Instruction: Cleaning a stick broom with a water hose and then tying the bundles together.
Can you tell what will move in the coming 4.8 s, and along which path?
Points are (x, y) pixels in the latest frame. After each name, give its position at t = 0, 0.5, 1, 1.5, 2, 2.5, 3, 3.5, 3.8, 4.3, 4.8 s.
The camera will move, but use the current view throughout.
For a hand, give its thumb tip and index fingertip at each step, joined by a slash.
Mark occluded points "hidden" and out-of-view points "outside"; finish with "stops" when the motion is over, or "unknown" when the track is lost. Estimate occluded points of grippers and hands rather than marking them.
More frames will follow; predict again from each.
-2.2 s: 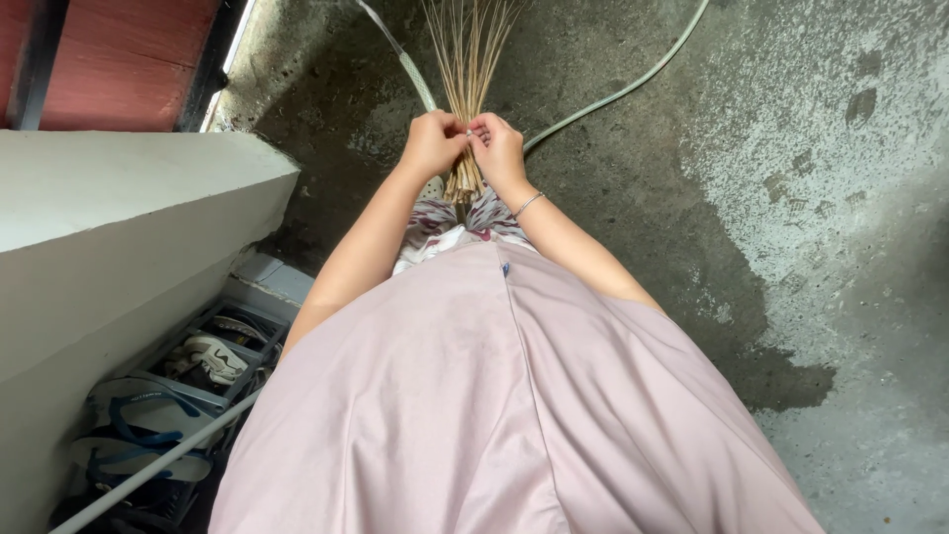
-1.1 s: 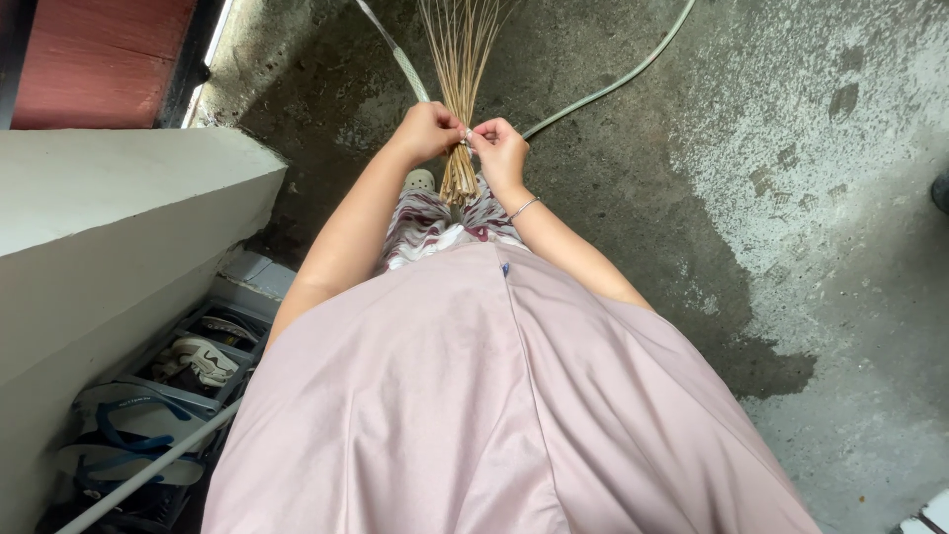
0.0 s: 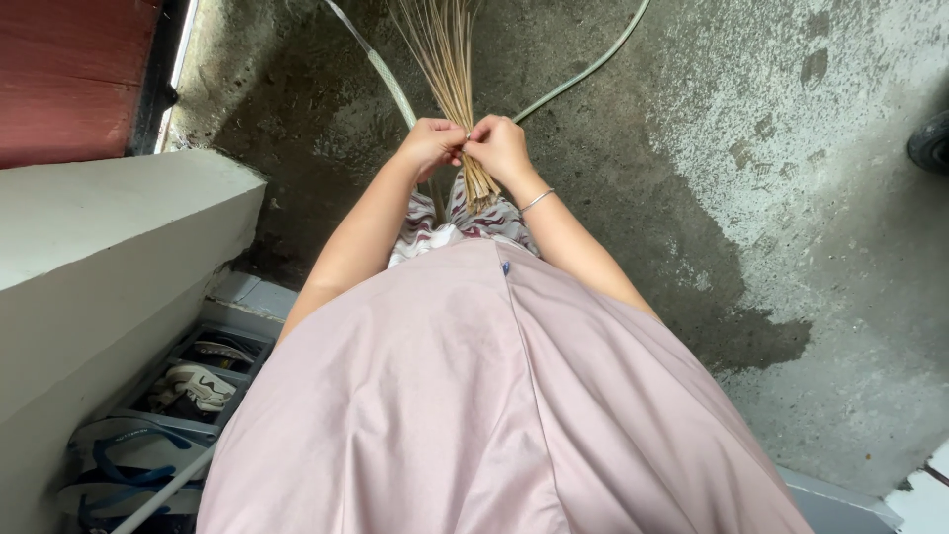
stick broom tied with white string: (460, 114) (444, 116) (442, 115) (451, 113) (482, 116) (483, 114) (476, 108) (479, 118) (480, 119) (479, 119) (520, 58)
left hand: (469, 132)/(468, 139) (452, 141)/(453, 148) (448, 138)/(448, 146) (458, 134)/(452, 140) (494, 141)/(493, 144) (494, 135)/(495, 141) (484, 133)/(481, 142) (499, 143)/(497, 151) (496, 148)/(494, 150) (488, 146)/(483, 150) (525, 59)/(525, 65)
right hand: (466, 141)/(473, 133) (455, 154)/(450, 139) (452, 147)/(445, 135) (458, 137)/(459, 134) (493, 151)/(505, 146) (509, 136)/(506, 137) (481, 145)/(491, 140) (491, 153)/(501, 154) (500, 147)/(498, 150) (507, 135)/(507, 135) (517, 117)/(547, 57)

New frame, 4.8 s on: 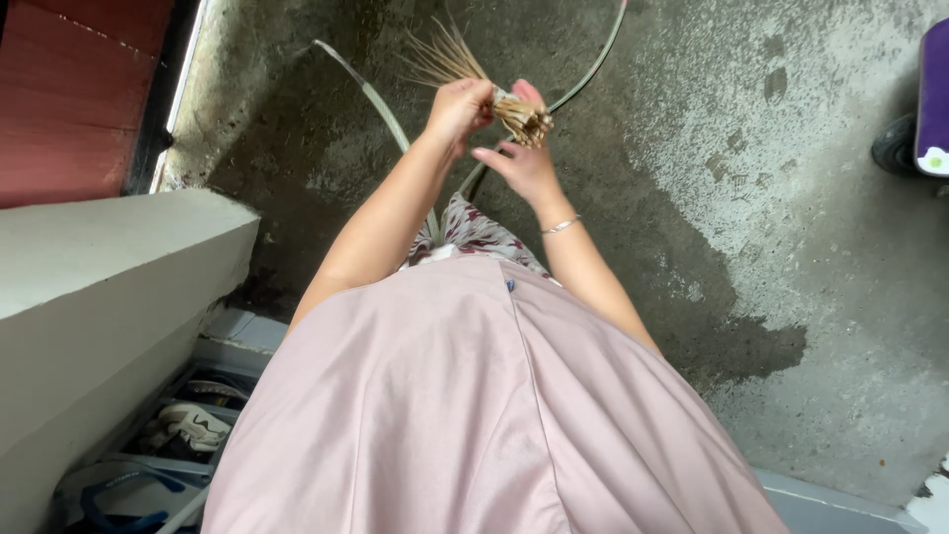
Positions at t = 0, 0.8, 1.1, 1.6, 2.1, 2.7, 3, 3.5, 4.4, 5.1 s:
stick broom tied with white string: (486, 89) (474, 102) (473, 110) (462, 128) (467, 127) (462, 130) (457, 132) (455, 127) (454, 142) (454, 130)
left hand: (491, 90)/(492, 96) (481, 113)/(467, 112) (477, 121)/(478, 131) (472, 143)/(474, 154) (482, 137)/(478, 149) (479, 146)/(474, 150) (475, 150)/(471, 155) (465, 137)/(469, 144) (465, 155)/(465, 163) (466, 144)/(450, 144)
right hand: (484, 141)/(508, 86) (487, 131)/(496, 117) (483, 148)/(494, 131) (490, 146)/(489, 144) (484, 141)/(488, 144) (483, 140)/(480, 145) (478, 147)/(478, 154) (470, 145)/(470, 146) (473, 170)/(475, 167) (470, 148)/(470, 145)

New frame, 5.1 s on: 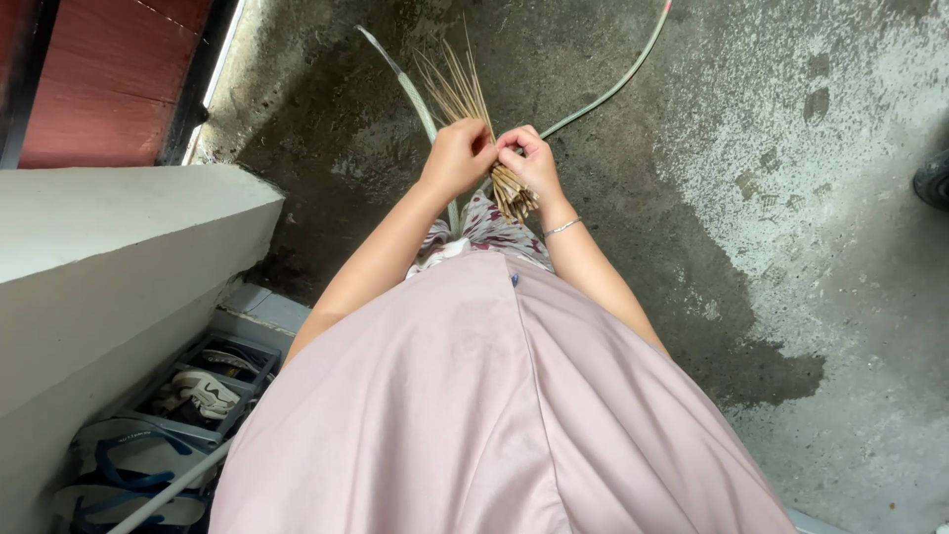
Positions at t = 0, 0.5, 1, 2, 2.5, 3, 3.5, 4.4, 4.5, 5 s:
stick broom tied with white string: (483, 132) (477, 127) (478, 131) (481, 135) (473, 134) (478, 148) (507, 113) (509, 111) (513, 108) (531, 108)
left hand: (494, 146)/(479, 146) (480, 137)/(470, 140) (486, 140)/(475, 133) (476, 131)/(470, 128) (490, 158)/(491, 154) (497, 172)/(496, 169) (509, 170)/(501, 148) (489, 135)/(484, 138) (493, 135)/(486, 130) (511, 160)/(512, 141)
right hand: (497, 151)/(498, 148) (487, 141)/(483, 141) (488, 142)/(485, 140) (502, 140)/(493, 134) (485, 183)/(498, 157) (499, 163)/(487, 176) (508, 132)/(499, 110) (505, 134)/(518, 109) (507, 133)/(520, 108) (531, 122)/(540, 102)

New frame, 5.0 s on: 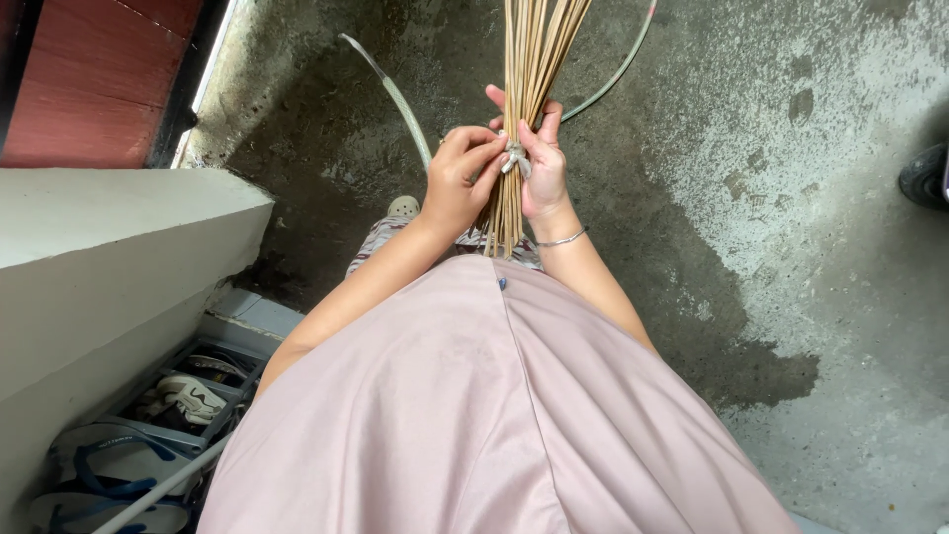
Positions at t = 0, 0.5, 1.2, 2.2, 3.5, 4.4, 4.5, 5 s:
stick broom tied with white string: (522, 104) (520, 100) (507, 103) (473, 149) (470, 165) (458, 158) stops
left hand: (504, 156)/(504, 137) (498, 148)/(496, 138) (494, 139)/(495, 148) (464, 176)/(468, 182) (477, 184)/(480, 191) (469, 185)/(465, 179) (466, 183)/(461, 180) (466, 176)/(468, 175)
right hand: (523, 119)/(532, 99) (519, 117)/(529, 96) (503, 117)/(509, 95) (473, 193)/(488, 178) (490, 189)/(487, 189) (474, 194)/(476, 191) stops

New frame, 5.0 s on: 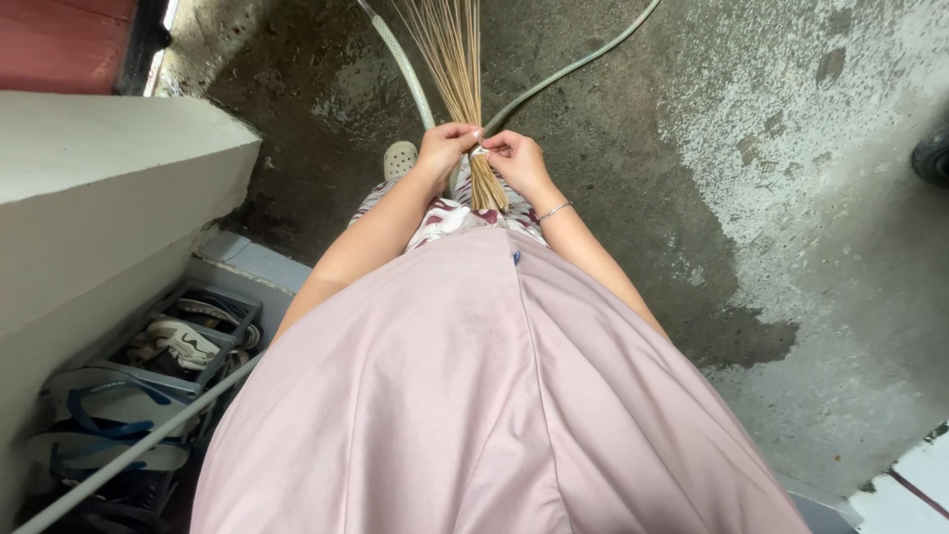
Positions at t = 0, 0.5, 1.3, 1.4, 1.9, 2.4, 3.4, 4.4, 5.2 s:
right hand: (485, 153)/(483, 145) (490, 124)/(492, 121) (478, 143)/(481, 140) (478, 142)/(481, 139) (483, 131)/(482, 136) (481, 134)/(484, 131) (481, 137)/(483, 138) (482, 139)/(483, 133) (496, 152)/(497, 153)

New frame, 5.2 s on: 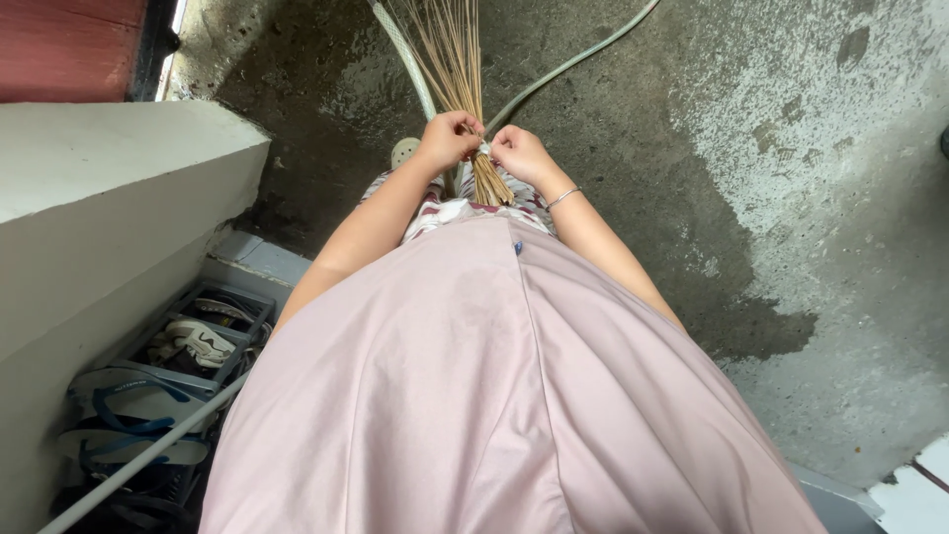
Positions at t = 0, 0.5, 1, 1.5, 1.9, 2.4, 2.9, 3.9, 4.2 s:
left hand: (480, 140)/(481, 132) (488, 155)/(484, 145) (485, 148)/(493, 131) (491, 150)/(491, 143) (474, 123)/(472, 123) (465, 120)/(459, 120) (471, 126)/(473, 129) (473, 123)/(476, 121) (464, 143)/(462, 134)
right hand: (491, 148)/(492, 150) (490, 141)/(488, 152) (506, 148)/(507, 156) (497, 140)/(494, 150) (475, 133)/(474, 129) (467, 139)/(474, 136) (479, 144)/(478, 141) (472, 138)/(469, 128) (477, 131)/(475, 131)

